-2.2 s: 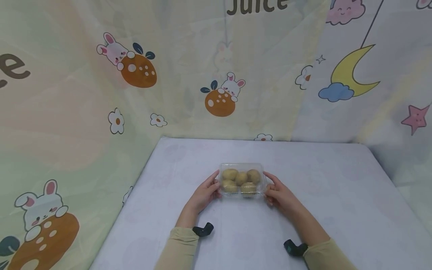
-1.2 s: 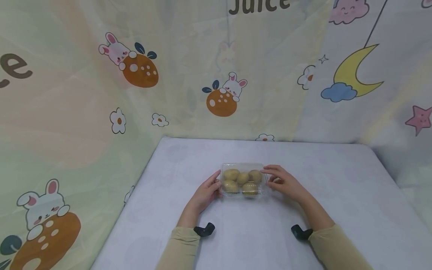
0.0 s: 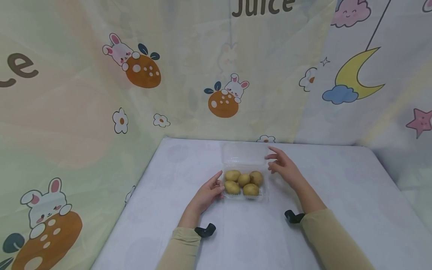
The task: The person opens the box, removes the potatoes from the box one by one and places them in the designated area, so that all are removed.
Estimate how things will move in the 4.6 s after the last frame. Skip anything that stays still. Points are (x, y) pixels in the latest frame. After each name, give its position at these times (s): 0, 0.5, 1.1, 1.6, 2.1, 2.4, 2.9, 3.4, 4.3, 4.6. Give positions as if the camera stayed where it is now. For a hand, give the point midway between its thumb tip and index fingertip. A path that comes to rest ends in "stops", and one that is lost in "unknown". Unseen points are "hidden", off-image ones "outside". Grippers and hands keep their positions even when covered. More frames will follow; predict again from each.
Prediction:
right hand: (270, 156) (269, 152) (267, 153) (266, 157) (266, 159) (265, 157) (251, 173) (245, 177) (245, 179) (249, 175)

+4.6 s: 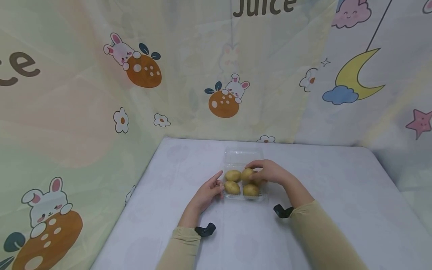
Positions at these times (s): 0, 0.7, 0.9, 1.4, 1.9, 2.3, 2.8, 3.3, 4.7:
small yellow potato: (247, 175) (280, 172) (284, 174) (286, 176) (286, 178) (285, 179) (285, 179) (282, 179) hidden
right hand: (249, 175) (284, 172) (288, 174) (290, 177) (288, 179) (285, 180) (285, 180) (284, 180) (257, 186)

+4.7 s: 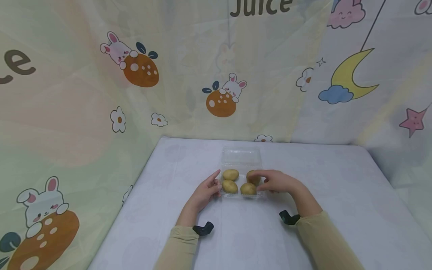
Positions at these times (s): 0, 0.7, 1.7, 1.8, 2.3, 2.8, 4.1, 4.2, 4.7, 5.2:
yellow-brown potato: (248, 188) (248, 189) (249, 188) (249, 188) (251, 181) (262, 175) (294, 177) stops
right hand: (254, 185) (249, 188) (250, 189) (250, 188) (251, 181) (262, 175) (294, 175) stops

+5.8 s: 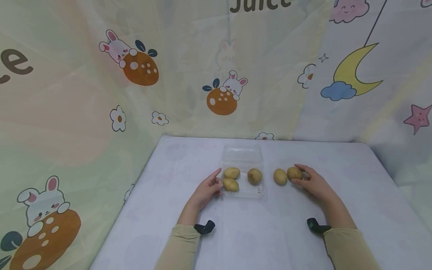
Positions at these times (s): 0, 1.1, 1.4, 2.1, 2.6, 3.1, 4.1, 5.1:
round brownish potato: (254, 176) (254, 176) (254, 176) (253, 179) (253, 179) (253, 180) (256, 175) (283, 181)
right hand: (296, 173) (271, 169) (261, 171) (253, 177) (252, 178) (252, 181) (254, 175) (282, 181)

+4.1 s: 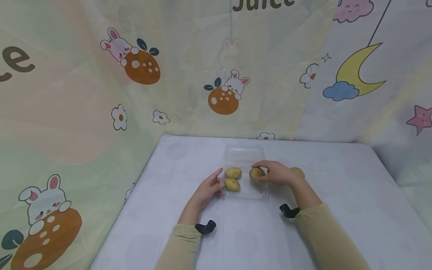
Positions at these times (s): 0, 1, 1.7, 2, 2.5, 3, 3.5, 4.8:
round brownish potato: (257, 175) (284, 182) (288, 191) stops
right hand: (256, 175) (283, 181) (289, 192) (289, 192) (289, 192) (290, 191) (291, 190) (258, 168)

